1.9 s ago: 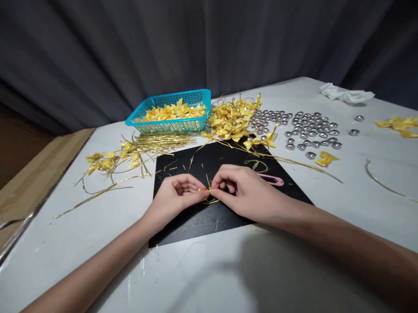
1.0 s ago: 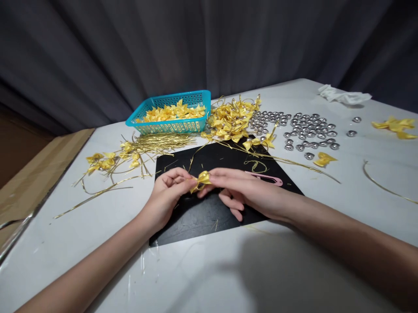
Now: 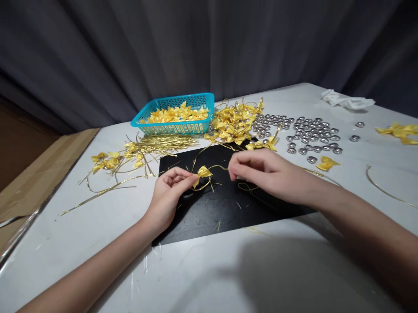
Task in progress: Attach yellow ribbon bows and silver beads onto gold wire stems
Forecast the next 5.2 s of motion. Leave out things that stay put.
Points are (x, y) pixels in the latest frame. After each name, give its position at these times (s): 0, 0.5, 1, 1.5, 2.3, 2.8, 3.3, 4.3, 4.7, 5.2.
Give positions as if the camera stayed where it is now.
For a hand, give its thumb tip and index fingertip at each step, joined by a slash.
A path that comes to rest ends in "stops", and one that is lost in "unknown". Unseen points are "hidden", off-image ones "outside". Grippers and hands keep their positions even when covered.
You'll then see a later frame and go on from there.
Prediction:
yellow ribbon bow: (203, 174) (210, 184) (217, 194) (192, 166) (134, 136) (138, 141) (200, 171) (203, 179) stops
thin gold thread: (218, 166) (213, 175) (227, 173) (198, 189) (183, 164) (184, 182) (201, 185) (210, 191) stops
left hand: (199, 176)/(193, 179) (208, 187)/(198, 189) (214, 198)/(208, 199) (189, 167)/(181, 169) (130, 138)/(124, 135) (134, 142)/(132, 137) (195, 173)/(188, 177) (199, 179)/(190, 184) stops
right hand: (230, 169)/(235, 184) (216, 182)/(217, 186) (234, 153)/(241, 165) (213, 208)/(221, 222) (226, 190)/(225, 199) (230, 215)/(228, 226) (211, 193)/(198, 196) (226, 185)/(220, 195) stops

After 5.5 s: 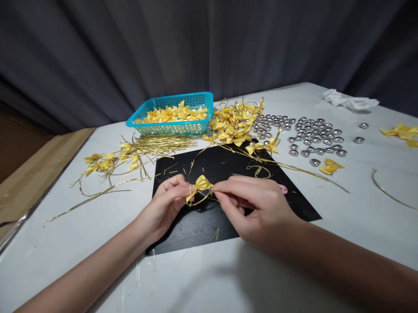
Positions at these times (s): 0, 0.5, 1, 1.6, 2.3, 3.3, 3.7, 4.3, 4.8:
yellow ribbon bow: (199, 186) (199, 187) (198, 190) (198, 191) (198, 191) (196, 196) stops
thin gold thread: (208, 197) (208, 198) (206, 198) (205, 199) (204, 199) (201, 206) stops
left hand: (198, 187)/(185, 189) (196, 188)/(184, 189) (197, 191)/(185, 191) (198, 194)/(186, 194) (199, 194)/(185, 195) (197, 203)/(186, 197) (195, 203)/(185, 196) stops
right hand: (224, 191)/(218, 205) (222, 192)/(216, 203) (218, 194)/(214, 205) (219, 194)/(212, 202) (218, 194)/(214, 210) (218, 198)/(207, 208) (218, 197)/(205, 205) (218, 197)/(206, 206) (218, 199)/(207, 209)

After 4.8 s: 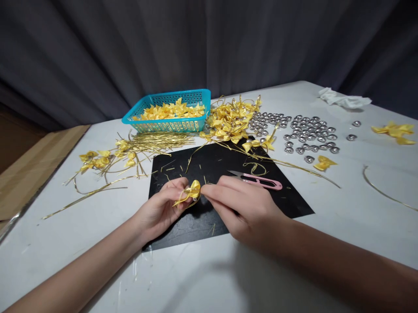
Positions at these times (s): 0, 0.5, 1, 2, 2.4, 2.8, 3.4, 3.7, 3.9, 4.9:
yellow ribbon bow: (191, 191) (192, 191) (190, 189) (188, 194) (190, 198) (192, 200) (194, 190) (195, 190) (196, 190) (200, 205)
thin gold thread: (197, 200) (198, 199) (196, 200) (185, 204) (188, 207) (192, 208) (188, 209) (190, 210) (190, 211) (200, 225)
left hand: (190, 196)/(182, 190) (192, 196)/(184, 189) (191, 191)/(179, 190) (190, 190)/(173, 197) (195, 192)/(177, 202) (199, 196)/(182, 203) (195, 185)/(178, 192) (194, 185)/(178, 192) (195, 186)/(178, 192) (204, 200)/(192, 201)
right hand: (214, 194)/(203, 205) (211, 196)/(203, 206) (212, 193)/(203, 200) (206, 200)/(195, 190) (207, 201)/(195, 201) (207, 199)/(199, 207) (203, 207)/(198, 205) (207, 201)/(203, 208) (206, 201)/(202, 209) (206, 192)/(204, 199)

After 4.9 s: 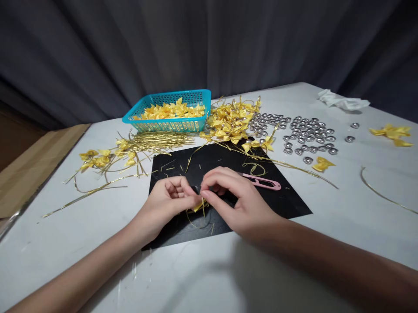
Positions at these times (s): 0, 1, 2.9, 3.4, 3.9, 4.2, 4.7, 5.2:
yellow ribbon bow: (199, 204) (207, 201) (206, 190) (203, 185) stops
thin gold thread: (199, 224) (203, 220) (244, 182) (207, 197) (208, 196) (206, 201) stops
left hand: (204, 199)/(191, 200) (208, 205)/(193, 204) (206, 196)/(193, 197) (200, 186)/(198, 187) stops
right hand: (206, 191)/(204, 198) (218, 171)/(216, 177) unknown

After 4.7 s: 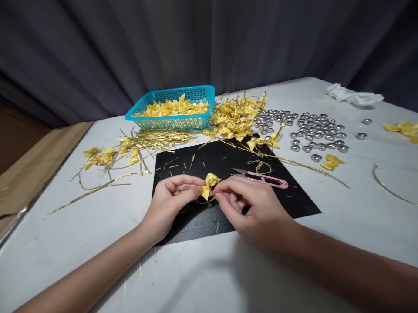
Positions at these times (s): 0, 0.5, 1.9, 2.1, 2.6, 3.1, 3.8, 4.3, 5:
yellow ribbon bow: (209, 184) (208, 183) (209, 183) (208, 183) (207, 184) (208, 185) (208, 188) (204, 185) (212, 206)
thin gold thread: (210, 200) (210, 200) (205, 200) (204, 200) (212, 188) (213, 187) (210, 193) (225, 185) (210, 197)
left hand: (205, 188)/(205, 185) (205, 187)/(205, 183) (207, 185)/(206, 181) (206, 185)/(204, 182) (204, 184)/(204, 183) (206, 186)/(201, 184) (206, 190)/(185, 189) (203, 187)/(182, 187) (216, 203)/(190, 196)
right hand: (222, 194)/(215, 201) (220, 193)/(216, 202) (219, 194)/(214, 201) (219, 194)/(214, 201) (216, 194)/(212, 200) (217, 194)/(212, 201) (213, 198)/(209, 202) (216, 204)/(215, 214) (214, 196)/(209, 196)

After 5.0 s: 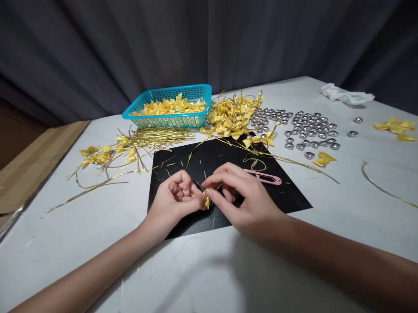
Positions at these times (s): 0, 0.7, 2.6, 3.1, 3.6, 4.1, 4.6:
yellow ribbon bow: (207, 202) (211, 204) (210, 190) (210, 190) (212, 188) (205, 184) (205, 186)
thin gold thread: (205, 193) (211, 197) (291, 176) (291, 184) (248, 212) (220, 205) (224, 207)
left hand: (212, 199)/(186, 192) (212, 202)/(186, 196) (206, 198)/(188, 192) (207, 199)/(187, 194) (210, 189)/(194, 189) (203, 186)/(188, 187) (202, 185)/(183, 186)

